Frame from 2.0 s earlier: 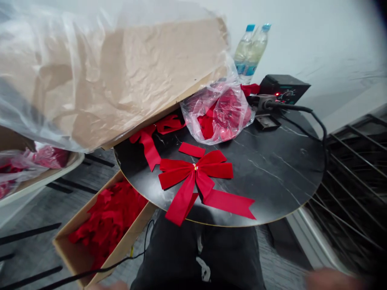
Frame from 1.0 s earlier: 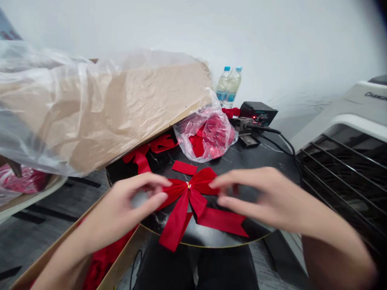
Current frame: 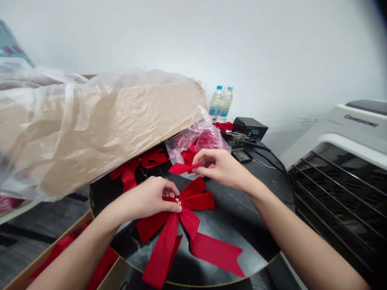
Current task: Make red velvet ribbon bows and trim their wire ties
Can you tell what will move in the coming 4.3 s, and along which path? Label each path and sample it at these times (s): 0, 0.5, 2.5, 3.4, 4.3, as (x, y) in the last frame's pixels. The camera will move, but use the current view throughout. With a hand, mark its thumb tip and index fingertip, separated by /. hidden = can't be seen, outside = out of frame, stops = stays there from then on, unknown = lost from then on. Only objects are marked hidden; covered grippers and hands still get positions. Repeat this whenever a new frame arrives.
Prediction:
short red velvet strip: (185, 168) (201, 167) (203, 158) (198, 153) (195, 159)
left hand: (183, 203)/(178, 194) (190, 164)/(192, 156) (207, 165)/(197, 161) (201, 161)/(198, 155) (198, 165)/(198, 158)
right hand: (194, 171)/(192, 168) (205, 163)/(200, 158) (234, 164)/(225, 138) (207, 159)/(208, 158) (201, 165)/(199, 161)

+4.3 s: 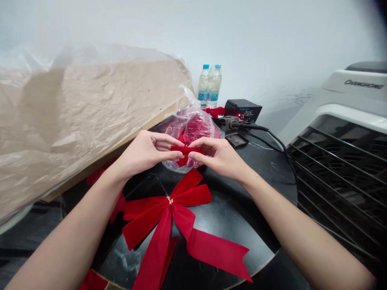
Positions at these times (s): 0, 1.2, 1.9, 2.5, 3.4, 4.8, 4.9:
red velvet bow with gold wire tie: (170, 204) (170, 204) (170, 204) (170, 204) (211, 183) (214, 181) (214, 179)
short red velvet strip: (186, 151) (187, 153) (186, 158) (184, 163) (280, 175) (267, 185) (265, 179)
left hand: (186, 156)/(185, 147) (188, 160)/(188, 155) (188, 164)/(187, 164) (184, 164)/(183, 170) (213, 184)/(217, 181) (221, 170)/(227, 172) (220, 168)/(223, 167)
right hand: (189, 155)/(188, 151) (189, 157)/(187, 156) (188, 161)/(188, 164) (186, 166)/(191, 170) (286, 188)/(279, 197) (260, 188)/(260, 190) (257, 182)/(256, 184)

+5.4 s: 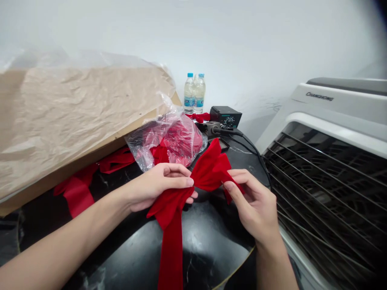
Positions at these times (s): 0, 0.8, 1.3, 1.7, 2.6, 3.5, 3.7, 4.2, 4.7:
red velvet bow with gold wire tie: (191, 182) (197, 187) (200, 187) (207, 196) (198, 184) (195, 186) (195, 185) (193, 188) (192, 190)
short red velvet strip: (232, 181) (241, 184) (244, 184) (247, 184) (237, 181) (239, 187) (238, 189) (234, 192) (235, 189)
left hand: (195, 181)/(189, 178) (200, 197)/(195, 183) (199, 195)/(199, 183) (212, 205)/(206, 190) (204, 191)/(196, 184) (199, 186)/(194, 198) (200, 183)/(193, 200) (200, 187)/(203, 203) (198, 172)/(191, 203)
right hand: (226, 183)/(226, 188) (235, 188)/(234, 189) (244, 192)/(245, 192) (242, 187)/(242, 190) (233, 187)/(234, 187) (232, 191)/(231, 191) (232, 194)/(231, 193) (232, 197)/(230, 196) (232, 193)/(232, 194)

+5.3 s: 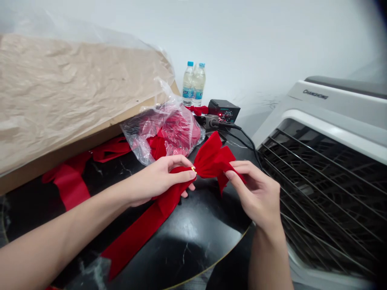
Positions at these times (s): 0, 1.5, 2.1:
red velvet bow with gold wire tie: (195, 172) (201, 173) (203, 174)
short red velvet strip: (233, 171) (203, 172) (205, 172)
left hand: (200, 173)/(193, 174) (206, 169)/(199, 167) (203, 174)/(197, 165)
right hand: (227, 173)/(226, 175) (209, 179)/(207, 185) (210, 180)/(210, 187)

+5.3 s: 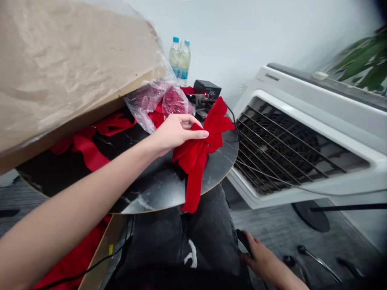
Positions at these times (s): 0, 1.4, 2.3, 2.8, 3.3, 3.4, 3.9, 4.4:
red velvet bow with gold wire tie: (203, 141) (192, 136) (173, 112) (181, 98) (177, 104) stops
short red velvet strip: (204, 136) (193, 130) (172, 109) (180, 96) (176, 103) stops
left hand: (211, 135)/(203, 131) (198, 132)/(190, 126) (175, 113)/(166, 113) (178, 94)/(175, 91) (177, 102)/(171, 104) (175, 103)/(170, 103) (173, 109)/(170, 105) (174, 105)/(167, 108)
right hand: (249, 256)/(242, 234) (223, 217)/(229, 226) (176, 110)/(175, 118) (183, 95)/(188, 106) (180, 104)/(182, 110) (179, 105)/(181, 109) (179, 106)/(180, 111) (180, 105)/(184, 112)

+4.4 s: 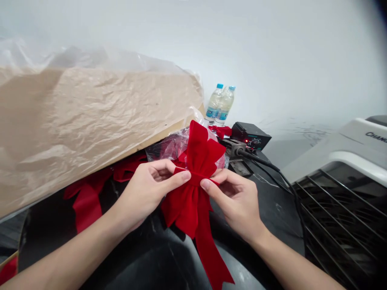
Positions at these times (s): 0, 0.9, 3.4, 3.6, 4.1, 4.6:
red velvet bow with gold wire tie: (197, 177) (192, 189) (201, 206) (202, 210) (205, 222) (205, 230)
short red velvet strip: (196, 176) (193, 188) (211, 214) (208, 214) (208, 217) (207, 227)
left hand: (194, 179)/(182, 181) (193, 184)/(189, 178) (207, 198)/(198, 205) (207, 201)/(204, 207) (218, 228)/(202, 226) (216, 244)/(206, 241)
right hand: (202, 180)/(207, 190) (198, 189)/(208, 196) outside (233, 239)/(218, 226) (233, 254)/(215, 236) (223, 248)/(210, 238)

